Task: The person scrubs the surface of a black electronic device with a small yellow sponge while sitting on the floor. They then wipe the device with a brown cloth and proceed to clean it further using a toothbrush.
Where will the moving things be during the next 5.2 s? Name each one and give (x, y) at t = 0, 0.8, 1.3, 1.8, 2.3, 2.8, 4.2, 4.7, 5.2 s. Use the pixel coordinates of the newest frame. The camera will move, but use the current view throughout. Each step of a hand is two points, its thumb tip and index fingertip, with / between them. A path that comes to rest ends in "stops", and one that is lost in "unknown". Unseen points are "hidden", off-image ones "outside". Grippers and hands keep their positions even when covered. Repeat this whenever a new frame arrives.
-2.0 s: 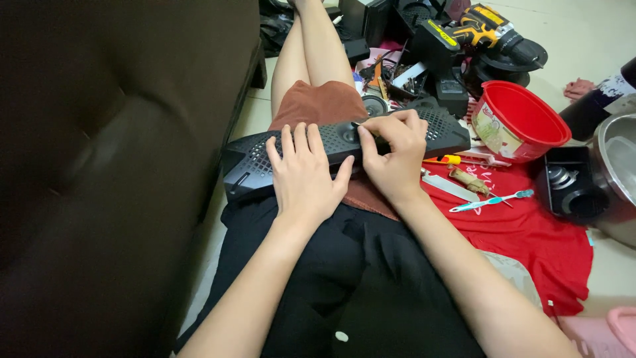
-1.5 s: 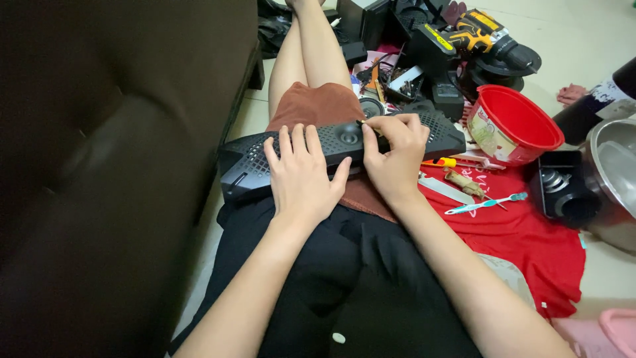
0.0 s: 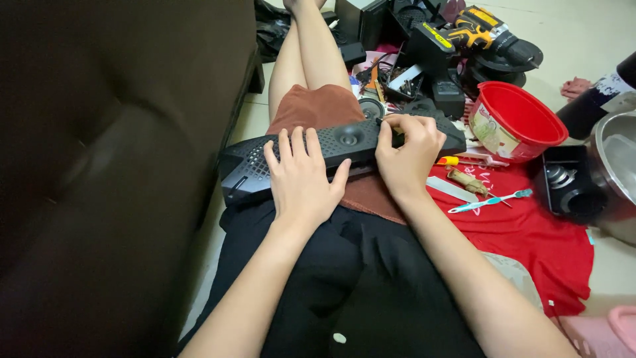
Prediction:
small yellow and dark gray sponge pad: (381, 120) (317, 145) (317, 141) (315, 147) (350, 138) (384, 121) (366, 121) (462, 126) (426, 122)
left hand: (346, 159)/(310, 132) (330, 158)/(303, 127) (329, 155)/(302, 124) (325, 160)/(302, 126) (344, 160)/(305, 128) (347, 160)/(305, 128) (344, 162)/(300, 122) (347, 161)/(305, 125) (347, 162)/(305, 126)
right hand: (385, 124)/(383, 123) (321, 147)/(317, 147) (324, 144)/(319, 143) (320, 151)/(314, 150) (354, 141)/(352, 143) (388, 126)/(385, 125) (371, 125)/(371, 122) (468, 130)/(467, 126) (433, 123)/(430, 118)

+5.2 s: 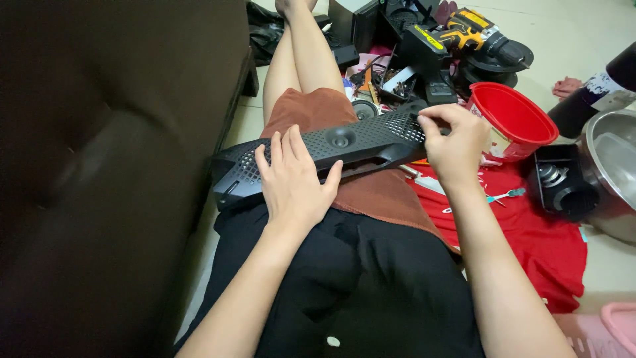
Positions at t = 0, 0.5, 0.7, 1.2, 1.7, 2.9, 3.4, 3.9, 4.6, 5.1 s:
long black perforated plastic panel: (337, 147) (332, 148) (331, 149) (326, 151) (330, 148) (306, 149) (325, 152) (318, 151) (323, 146) (334, 148)
small yellow and dark gray sponge pad: (415, 119) (409, 111) (381, 98) (374, 104) (366, 110) hidden (286, 153) (308, 148) (334, 143) (379, 131)
left hand: (338, 161)/(295, 127) (335, 162)/(292, 129) (335, 164)/(290, 130) (317, 175)/(272, 115) (336, 165)/(281, 118) (296, 156)/(276, 193) (282, 153)/(277, 189) (287, 154)/(280, 187) (320, 154)/(307, 132) (334, 165)/(310, 134)
right hand: (423, 120)/(419, 115) (417, 120)/(412, 100) (395, 113)/(386, 97) (287, 133)/(271, 120) (373, 117)/(364, 106) (278, 137)/(261, 127) (302, 157)/(292, 148) (262, 149)/(251, 139) (346, 149)/(336, 141) (386, 134)/(376, 128)

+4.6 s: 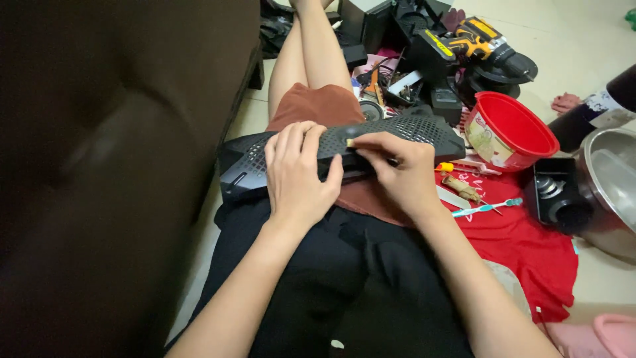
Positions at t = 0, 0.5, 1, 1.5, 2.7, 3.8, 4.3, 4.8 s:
small yellow and dark gray sponge pad: (351, 143) (398, 134) (368, 148) (393, 137) (392, 137) (404, 116) (379, 138) (401, 129)
left hand: (338, 153)/(326, 130) (348, 165)/(325, 132) stops
right hand: (361, 150)/(353, 141) (402, 139)/(394, 132) (372, 153)/(358, 150) (396, 142)/(385, 141) (400, 143)/(391, 140) (416, 117)/(407, 110) (398, 141)/(382, 136) (421, 136)/(405, 132)

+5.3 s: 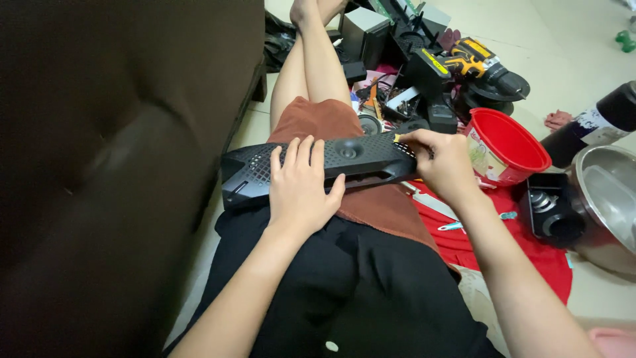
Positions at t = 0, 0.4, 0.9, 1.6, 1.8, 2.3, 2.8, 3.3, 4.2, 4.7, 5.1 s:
long black perforated plastic panel: (345, 160) (340, 162) (343, 161) (349, 162) (348, 163) (352, 139) (340, 157) (339, 158) (340, 159) (337, 146) (337, 150)
small yellow and dark gray sponge pad: (399, 138) (361, 142) (419, 138) (486, 214) (467, 229) stops
brown cloth: (363, 199) (363, 199) (363, 199) (363, 199) (363, 199) (379, 200) (356, 138) (357, 152) (365, 147) (339, 140) (342, 144)
left hand: (340, 175)/(319, 143) (339, 175)/(317, 145) (339, 179)/(317, 146) (343, 177)/(320, 143) (355, 192)/(320, 143) (353, 183)/(326, 125) (333, 179)/(313, 142) (328, 177)/(317, 143) (360, 190)/(341, 164) (305, 160)/(294, 167) (297, 168)/(283, 173)
right hand: (416, 145)/(398, 142) (384, 145)/(369, 144) (446, 144)/(436, 135) (495, 216)/(493, 208) (494, 222)/(501, 218) (426, 222)/(420, 224) (358, 127)/(361, 115) (373, 127)/(368, 122) (343, 129)/(350, 130) (346, 127)/(328, 117) (275, 140)/(269, 135)

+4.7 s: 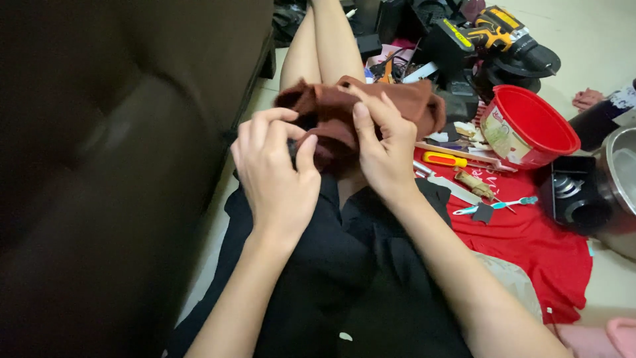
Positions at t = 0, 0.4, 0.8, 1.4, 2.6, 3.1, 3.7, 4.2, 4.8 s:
long black perforated plastic panel: (350, 124) (351, 128) (355, 140) (352, 149) (363, 153) (362, 136) (360, 142) (360, 120) (629, 71)
brown cloth: (353, 117) (356, 123) (352, 144) (339, 162) (342, 159) (369, 194) stops
left hand: (315, 139)/(303, 146) (307, 148)/(291, 153) (334, 127)/(300, 115) (316, 151)/(283, 136) (315, 139)/(309, 143) (346, 158)/(327, 116) (338, 170)/(344, 122) (361, 164)/(374, 134) (365, 150)/(360, 140)
right hand: (361, 104)/(341, 92) (283, 117)/(276, 111) (301, 145)/(303, 136) (348, 116)/(359, 121) (373, 165)/(370, 128) (476, 133)/(469, 122) (448, 158)/(447, 117) (453, 159)/(460, 147) (507, 128)/(486, 139)

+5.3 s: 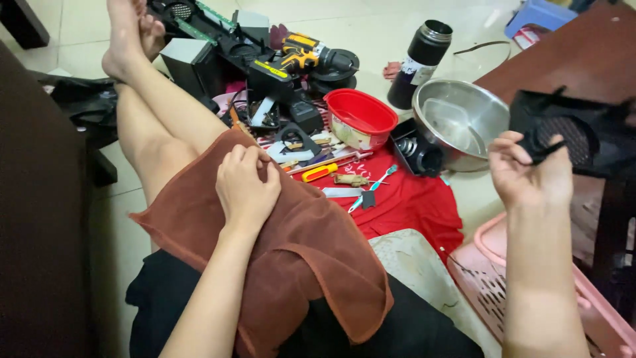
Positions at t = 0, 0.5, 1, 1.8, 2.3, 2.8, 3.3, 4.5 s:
long black perforated plastic panel: (596, 134) (612, 208) (612, 208) hidden hidden hidden hidden hidden
brown cloth: (273, 231) (273, 231) (273, 231) (273, 231) (243, 221) (225, 199) (211, 181) (274, 247)
black rectangular plastic box: (207, 103) (207, 103) (207, 103) (207, 103) (207, 103) (207, 103) (207, 103) (220, 139)
left hand: (269, 166)/(266, 165) (266, 167)/(262, 166) (265, 170)/(263, 168) (261, 172)/(255, 166) (182, 158)/(163, 161) (154, 149)/(148, 150) (148, 145)/(145, 146) (238, 206)/(170, 234)
right hand: (549, 135)/(535, 135) outside/(569, 160) (569, 178)/(549, 183) (297, 191)/(293, 187) (259, 174)/(255, 185) (248, 168)/(246, 168) (202, 115)/(221, 94) (272, 136)/(245, 158)

